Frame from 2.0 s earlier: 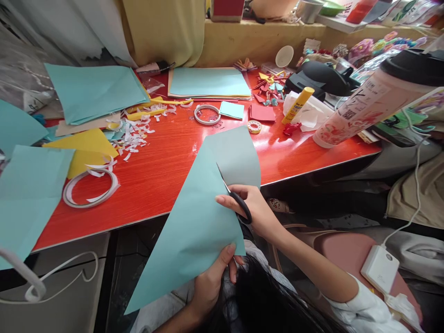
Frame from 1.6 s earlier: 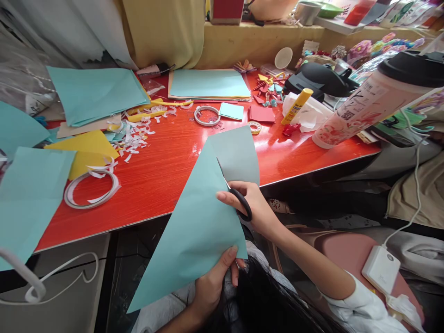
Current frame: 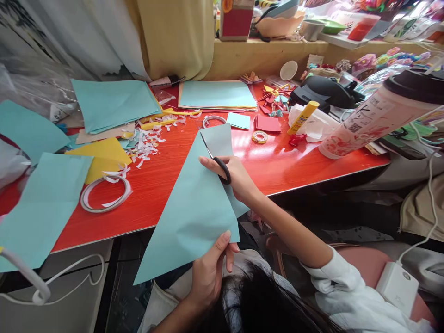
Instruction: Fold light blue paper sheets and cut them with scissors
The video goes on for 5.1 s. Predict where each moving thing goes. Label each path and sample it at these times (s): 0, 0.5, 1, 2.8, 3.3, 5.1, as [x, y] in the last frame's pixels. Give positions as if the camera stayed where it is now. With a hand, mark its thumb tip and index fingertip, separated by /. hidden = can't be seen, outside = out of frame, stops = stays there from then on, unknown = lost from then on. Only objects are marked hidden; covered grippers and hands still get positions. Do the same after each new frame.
light blue paper sheet: [191, 215] [190, 215] [184, 215] [144, 160] [62, 21] hidden
black-handled scissors: [218, 164] [215, 163] [216, 159] [209, 161] stops
stack of square paper sheets: [116, 104] [116, 104] [116, 104] [116, 104] [116, 104] [95, 81]
left hand: [230, 231]/[232, 246] [228, 232]/[230, 246] [222, 228]/[221, 240] [103, 187]/[105, 215] outside unknown
right hand: [201, 160]/[223, 173] [196, 159]/[223, 170] [199, 157]/[216, 170] [214, 192]/[218, 195] [147, 53]/[144, 36] [137, 82]/[137, 86]

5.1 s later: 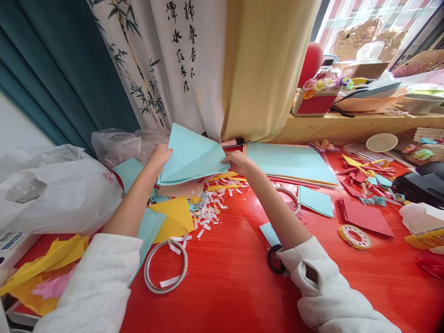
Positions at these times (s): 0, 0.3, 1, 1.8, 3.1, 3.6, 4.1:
stack of square paper sheets: [193, 157] [189, 120] [197, 144] [204, 133] hidden [203, 165] [203, 165]
right hand: [219, 153]/[217, 155] [226, 144]/[221, 131] unknown

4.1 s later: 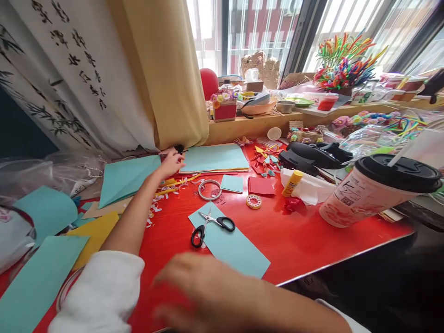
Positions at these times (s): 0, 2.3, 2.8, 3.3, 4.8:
black-handled scissors: [210, 227] [259, 230] [255, 231] [251, 233] [257, 232]
light blue paper strip: [231, 242] hidden hidden [54, 211] [54, 211]
right hand: [155, 317]/[152, 287] [266, 232]/[266, 225] unknown

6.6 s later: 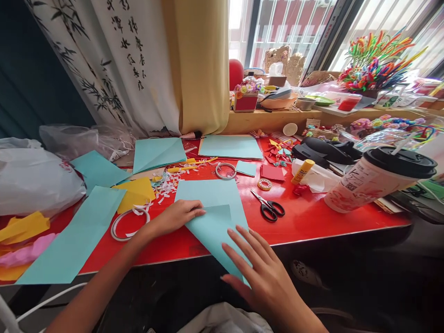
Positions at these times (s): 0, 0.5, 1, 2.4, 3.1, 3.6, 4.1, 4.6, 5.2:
light blue paper sheet: [212, 217] [218, 212] [208, 234] [202, 199] [204, 195] stops
left hand: [206, 209]/[201, 217] [219, 204]/[216, 210] [196, 223]/[194, 228] [200, 194]/[196, 197] [204, 189]/[198, 192] stops
right hand: [229, 268]/[223, 245] [258, 267]/[241, 250] [265, 254]/[254, 258] [239, 250]/[226, 235] [243, 236]/[235, 223] [245, 233]/[238, 220] stops

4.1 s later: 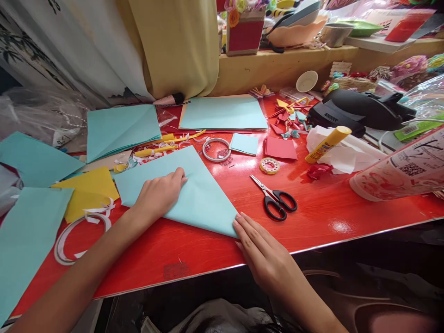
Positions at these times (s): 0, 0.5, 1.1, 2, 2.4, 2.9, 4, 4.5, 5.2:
light blue paper sheet: [185, 189] [184, 189] [183, 189] [184, 191] [184, 191] [180, 188] [177, 193] [176, 195] [179, 196]
left hand: [186, 180]/[180, 181] [186, 180]/[180, 181] [187, 180]/[180, 181] [187, 180]/[180, 182] [185, 177]/[180, 171] [235, 267]/[237, 235] [163, 247]/[166, 213] [131, 234]/[128, 206] [256, 291]/[252, 253]
right hand: [240, 243]/[233, 223] [241, 243]/[232, 224] [240, 243]/[233, 225] [226, 276]/[234, 226] [226, 277]/[235, 226] [227, 276]/[234, 227] [229, 270]/[234, 227] [233, 276]/[235, 233] [259, 275]/[248, 249]

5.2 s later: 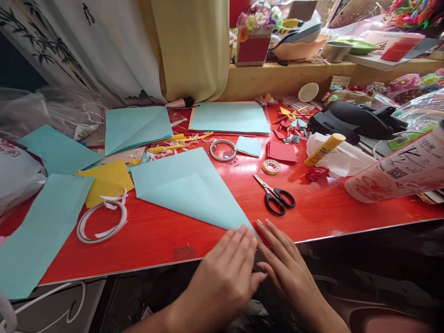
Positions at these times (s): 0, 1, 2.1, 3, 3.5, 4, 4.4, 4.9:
light blue paper sheet: [190, 188] [188, 190] [193, 193] [199, 193] [197, 206] [198, 207] [198, 206] [201, 204]
left hand: [257, 271]/[254, 239] [154, 229]/[154, 202] [162, 238]/[168, 210] [158, 205]/[162, 195] [160, 210]/[160, 203] [163, 210]/[161, 206] [164, 210]/[161, 204] [157, 206]/[157, 199]
right hand: [259, 260]/[250, 237] [267, 257]/[253, 235] [218, 185]/[215, 188] [233, 213]/[224, 205] [231, 206]/[224, 205] [236, 205]/[232, 215] [236, 204]/[228, 212] [238, 204]/[241, 218]

